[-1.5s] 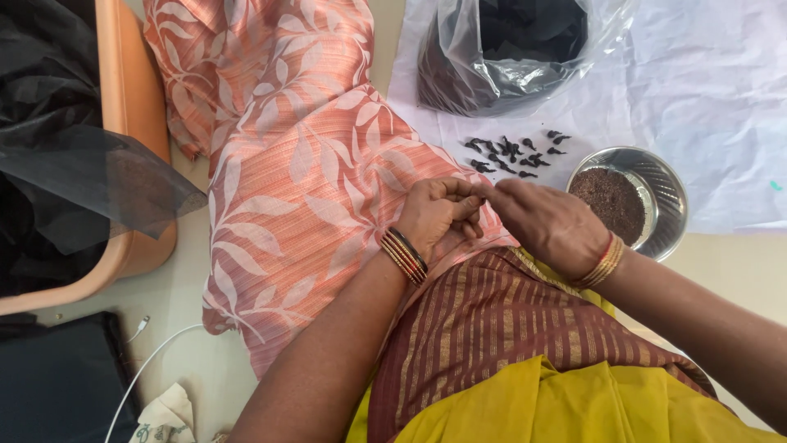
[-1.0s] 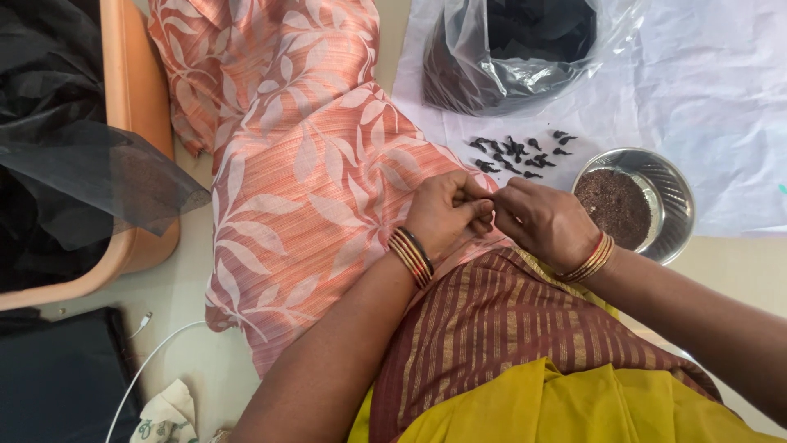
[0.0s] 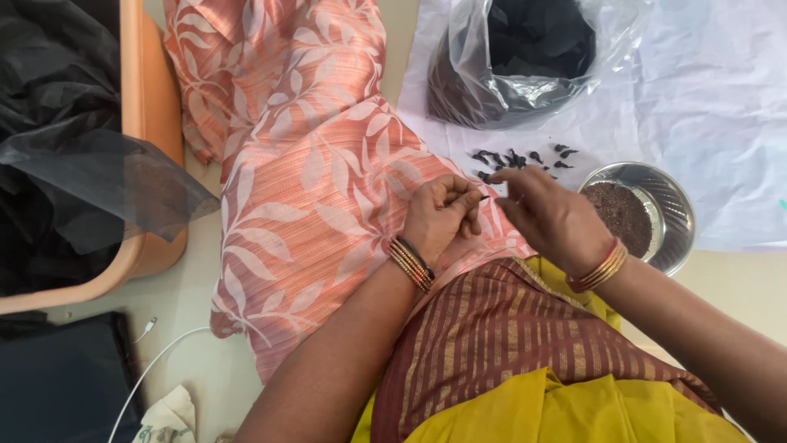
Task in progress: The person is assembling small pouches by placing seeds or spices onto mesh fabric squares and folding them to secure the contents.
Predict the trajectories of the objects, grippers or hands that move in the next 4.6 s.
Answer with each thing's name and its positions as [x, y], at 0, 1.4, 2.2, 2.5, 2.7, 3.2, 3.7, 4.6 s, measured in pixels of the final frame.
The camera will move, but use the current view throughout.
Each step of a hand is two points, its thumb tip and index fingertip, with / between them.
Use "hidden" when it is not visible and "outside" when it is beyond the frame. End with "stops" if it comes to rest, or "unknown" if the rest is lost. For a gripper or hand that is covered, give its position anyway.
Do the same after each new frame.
small twisted black mesh pouch: [483, 197] [549, 157] [544, 162] stops
left hand: [478, 192]/[479, 195] [472, 199]/[482, 183] [473, 197]/[485, 187] [472, 205]/[484, 191] [473, 210]/[483, 194] [475, 207]/[485, 195] stops
right hand: [503, 204]/[498, 179] [556, 163]/[558, 166] [574, 151]/[579, 151] [612, 82]/[619, 84] [556, 44]/[560, 40] [494, 69]/[502, 51] [543, 46]/[547, 35] [531, 81]/[534, 63]

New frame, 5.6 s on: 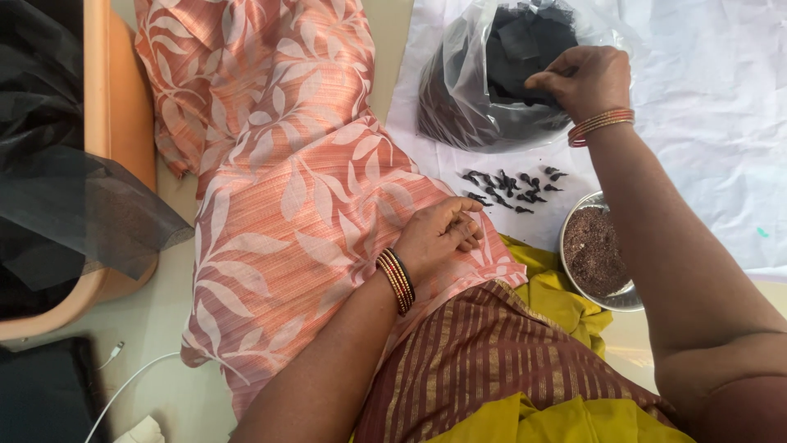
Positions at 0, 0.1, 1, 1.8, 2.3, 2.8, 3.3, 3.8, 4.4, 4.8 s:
black mesh fabric square: [531, 84] [539, 77] [485, 219] [476, 214] [477, 216] [480, 215] [483, 221] [488, 224] stops
left hand: [474, 221]/[479, 208] [474, 221]/[479, 209] [480, 211]/[494, 205] [468, 218]/[480, 205] [468, 219]/[482, 203] [468, 222]/[482, 205] [479, 232]/[497, 214] [485, 232]/[502, 215] [483, 237]/[503, 217] [480, 228]/[501, 212]
right hand: [533, 80]/[550, 72] [546, 76]/[552, 69] [516, 245]/[506, 230] [587, 245]/[590, 253] [591, 246]/[601, 253] [598, 225]/[601, 224] [498, 223]/[504, 222] [494, 223]/[506, 223] [547, 218]/[552, 231] [600, 241]/[613, 245]

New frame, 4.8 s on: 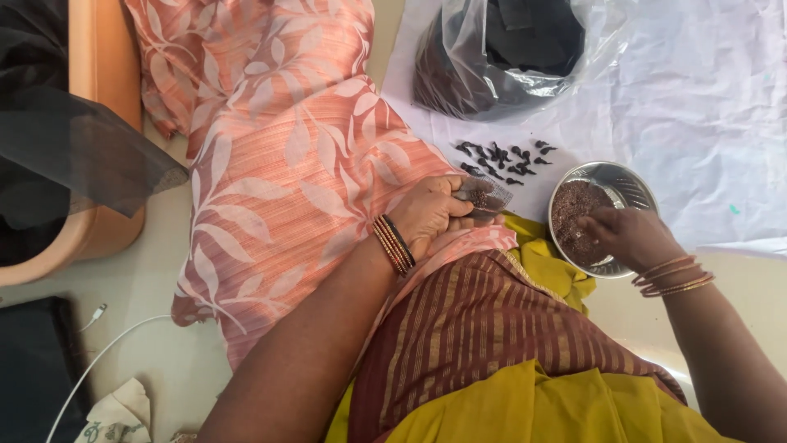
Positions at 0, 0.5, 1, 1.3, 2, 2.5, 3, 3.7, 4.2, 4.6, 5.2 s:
left hand: [470, 204]/[490, 189] [470, 204]/[488, 190] [471, 205]/[487, 196] [473, 205]/[483, 202] [466, 212]/[485, 190] [472, 197]/[478, 202] [471, 201]/[479, 199] [472, 207]/[481, 199] [470, 206]/[478, 192] [469, 200]/[475, 191] [474, 209]/[483, 201]
right hand: [581, 224]/[592, 229] [542, 212]/[542, 191] [510, 218]/[500, 203] [504, 216]/[501, 203] [508, 210]/[509, 200] [503, 216]/[503, 205] [502, 208]/[505, 196] [504, 209]/[509, 197] [516, 196]/[515, 184] stops

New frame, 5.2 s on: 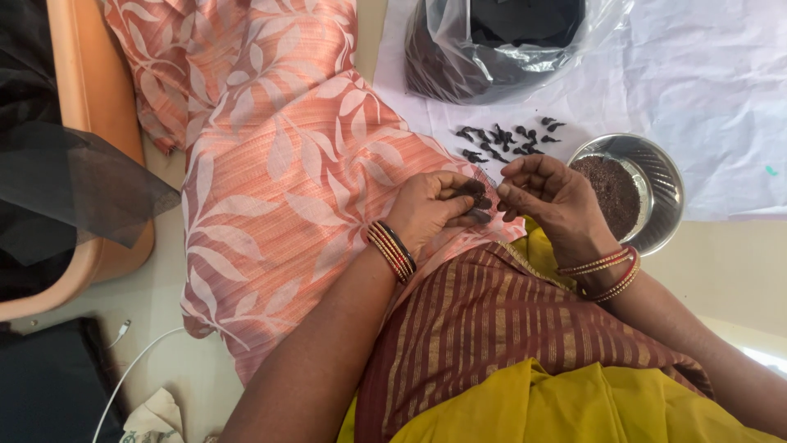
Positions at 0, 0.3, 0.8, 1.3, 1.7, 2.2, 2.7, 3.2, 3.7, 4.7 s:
black mesh fabric square: [477, 194] [480, 193] [479, 197] [477, 190] [480, 184] [481, 182] [475, 178] [477, 183] [486, 182] [483, 179]
left hand: [471, 199]/[480, 190] [469, 197]/[477, 188] [470, 204]/[480, 196] [476, 202]/[471, 178] [478, 204]/[482, 169] [485, 197]/[484, 170] [480, 187]/[482, 171] [476, 194]/[482, 179] [484, 193]/[489, 179] [481, 186]/[479, 176]
right hand: [508, 190]/[506, 176] [516, 195]/[510, 175] [500, 208]/[497, 196] [501, 200]/[504, 194] [506, 191]/[506, 184] [500, 195]/[507, 193] [505, 192]/[500, 184] [497, 196]/[501, 184] [500, 191]/[507, 180] [502, 188]/[502, 168]

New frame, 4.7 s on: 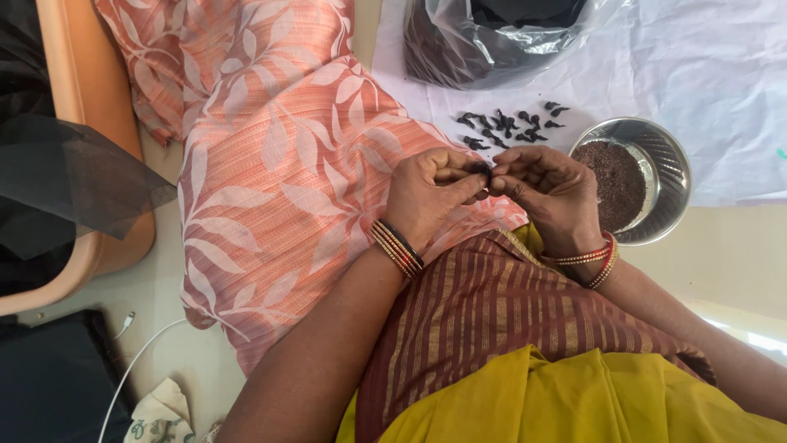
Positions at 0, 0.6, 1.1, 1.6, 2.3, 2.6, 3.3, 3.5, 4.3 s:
black mesh fabric square: [482, 171] [486, 192] [493, 171] [504, 183] [502, 194] [494, 180] [496, 202] [502, 208] [482, 200]
left hand: [480, 179]/[479, 169] [475, 192]/[458, 161] [494, 183]/[495, 160] [492, 185]/[494, 185] [505, 204]/[505, 190] [483, 185]/[489, 184] [496, 216]/[494, 206] [499, 220]/[499, 206] [473, 198]/[479, 210]
right hand: [502, 180]/[502, 160] [494, 202]/[484, 189] [501, 173]/[501, 168] [521, 203]/[499, 161] [514, 207]/[521, 199] [521, 188]/[512, 181] [502, 201]/[511, 224] [511, 200]/[538, 208] [514, 227]/[484, 188]

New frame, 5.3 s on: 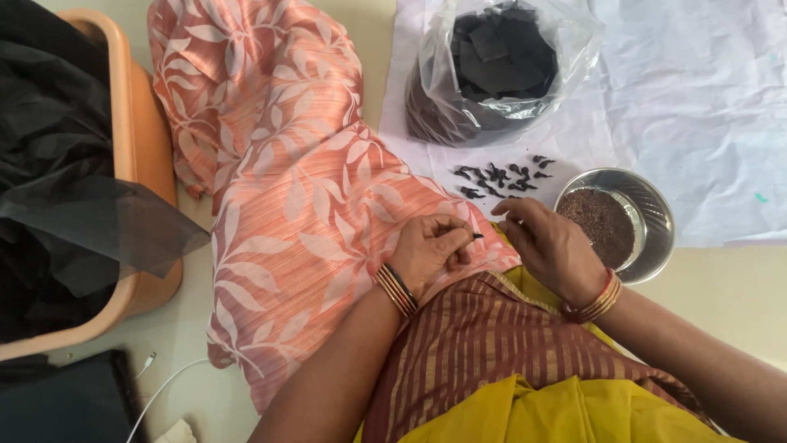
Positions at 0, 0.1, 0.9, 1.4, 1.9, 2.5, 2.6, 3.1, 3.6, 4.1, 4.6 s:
black mesh fabric square: [476, 235] [474, 232] [489, 245] [473, 236] [472, 235] [467, 233] [470, 234] [478, 233] [480, 230] [469, 238] [475, 238]
left hand: [466, 232]/[471, 236] [461, 227]/[467, 234] [482, 250]/[488, 236] [460, 235]/[467, 244] [468, 238]/[466, 240] [457, 214]/[468, 244] [463, 223]/[471, 248] [460, 242]/[467, 234] [475, 231]/[478, 230] [466, 234]/[465, 244] [468, 249]/[468, 233]
right hand: [504, 229]/[504, 211] [497, 250]/[480, 216] [496, 241]/[515, 247] [500, 259]/[474, 231] [478, 250]/[485, 240] [491, 243]/[478, 230] [494, 241]/[477, 230] [482, 229]/[480, 248] [492, 226]/[502, 247] [495, 254]/[471, 229] [480, 228]/[488, 242]

